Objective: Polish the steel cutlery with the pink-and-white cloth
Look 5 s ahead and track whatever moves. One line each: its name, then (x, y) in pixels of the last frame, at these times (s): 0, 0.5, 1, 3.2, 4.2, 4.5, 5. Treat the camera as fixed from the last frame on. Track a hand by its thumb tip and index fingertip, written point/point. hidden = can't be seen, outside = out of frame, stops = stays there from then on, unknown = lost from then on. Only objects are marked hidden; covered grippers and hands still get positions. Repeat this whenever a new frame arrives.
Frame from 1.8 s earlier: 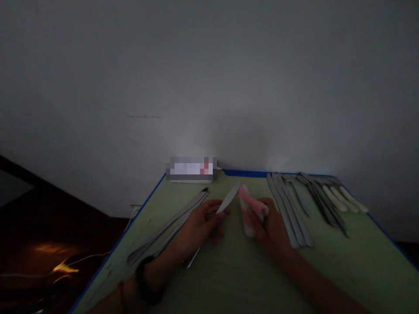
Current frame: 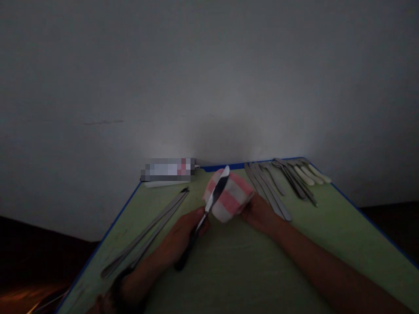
steel table knife: (206, 214) (207, 203) (209, 206) (221, 205) (226, 209) (230, 208) (228, 206)
pink-and-white striped cloth: (228, 194) (226, 189) (224, 196) (224, 200) (225, 202) (229, 198) (227, 200)
left hand: (202, 210)/(202, 235) (206, 215)/(211, 205) (210, 217)/(197, 188) (217, 229)/(222, 211) (221, 235)/(221, 228) (222, 254)/(225, 226) (221, 240)/(219, 231)
right hand: (239, 190)/(233, 193) (243, 184)/(232, 187) (234, 193)/(227, 192) (238, 191)/(230, 195) (231, 193)/(228, 191) (235, 188)/(233, 188) (233, 190)/(229, 190)

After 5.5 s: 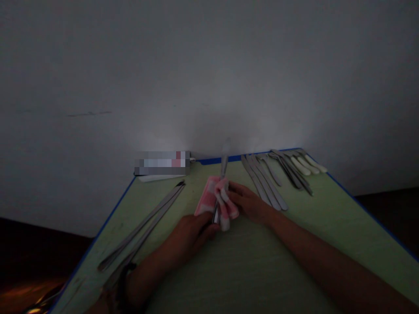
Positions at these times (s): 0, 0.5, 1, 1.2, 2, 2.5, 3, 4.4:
right hand: (224, 194)/(216, 190) (216, 208)/(214, 196) (216, 208)/(215, 196) (215, 208)/(215, 196) (216, 208)/(215, 196) (215, 208)/(215, 196) (215, 208)/(215, 196) (223, 193)/(220, 189)

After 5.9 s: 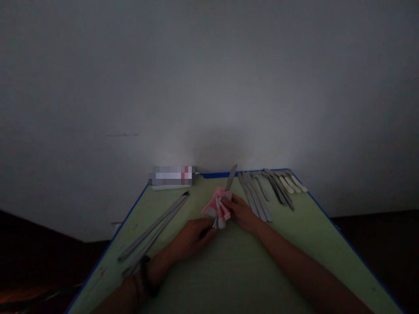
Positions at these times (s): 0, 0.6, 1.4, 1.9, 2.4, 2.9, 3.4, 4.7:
left hand: (216, 231)/(209, 239) (214, 224)/(207, 235) (211, 223)/(208, 232) (215, 231)/(209, 233) (217, 226)/(212, 241) (218, 223)/(215, 234) (214, 220)/(217, 235) (217, 225)/(218, 245)

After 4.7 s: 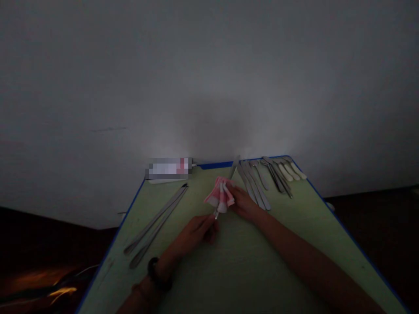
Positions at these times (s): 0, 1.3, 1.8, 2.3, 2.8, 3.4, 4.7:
steel table knife: (227, 188) (225, 191) (226, 187) (221, 192) (218, 190) (190, 180) (184, 178)
pink-and-white striped cloth: (220, 194) (219, 197) (219, 203) (219, 205) (215, 209) (212, 202) (214, 205)
left hand: (216, 217)/(218, 234) (222, 222)/(217, 238) (221, 224)/(217, 237) (220, 222)/(216, 236) (218, 217)/(219, 221) (203, 206)/(199, 212) (198, 203)/(194, 213)
right hand: (228, 184)/(222, 188) (225, 189)/(221, 192) (218, 200)/(217, 197) (218, 205)/(213, 199) (218, 204)/(213, 203) (230, 185)/(219, 190) (226, 190)/(220, 191)

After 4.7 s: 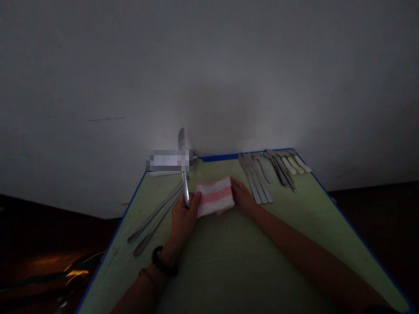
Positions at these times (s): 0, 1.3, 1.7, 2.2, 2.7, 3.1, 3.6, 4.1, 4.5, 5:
steel table knife: (184, 169) (176, 170) (190, 173) (211, 179) (213, 181) (215, 182) (214, 182) (214, 180) (204, 176) (196, 176)
pink-and-white striped cloth: (215, 197) (214, 197) (215, 196) (223, 201) (227, 200) (227, 196) (225, 198) (225, 198) (221, 201) (215, 207)
left hand: (199, 195)/(195, 204) (196, 195)/(191, 201) (204, 198)/(197, 204) (210, 204)/(202, 210) (211, 205)/(202, 212) (212, 207)/(204, 212) (213, 204)/(206, 210) (213, 206)/(207, 207) (205, 200)/(200, 206) (201, 199)/(199, 203)
right hand: (228, 182)/(221, 183) (227, 180)/(223, 179) (223, 190)/(221, 173) (232, 183)/(232, 176) (241, 176)/(242, 179) (245, 171)/(246, 171) (234, 179)/(232, 177) (236, 181)/(235, 176) (226, 185)/(225, 179) (222, 229)/(217, 220)

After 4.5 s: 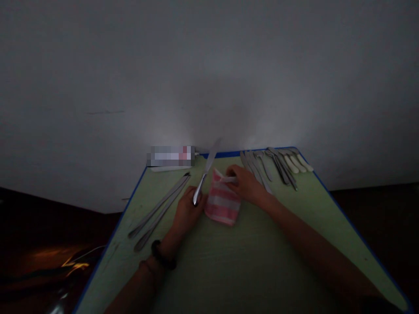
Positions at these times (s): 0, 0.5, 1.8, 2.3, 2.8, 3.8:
steel table knife: (206, 173) (198, 173) (218, 173) (213, 175) (213, 179) (217, 179)
pink-and-white striped cloth: (223, 198) (216, 205) (219, 182) (217, 198) (218, 197) hidden
left hand: (206, 197)/(201, 203) (203, 196)/(200, 200) (207, 196)/(208, 208) (200, 196)/(199, 208) (214, 210)/(210, 201) (219, 205)/(215, 215)
right hand: (228, 183)/(227, 176) (224, 226)/(219, 217) (229, 180)/(228, 178) (224, 186)/(223, 184) (220, 199)/(218, 189) unknown

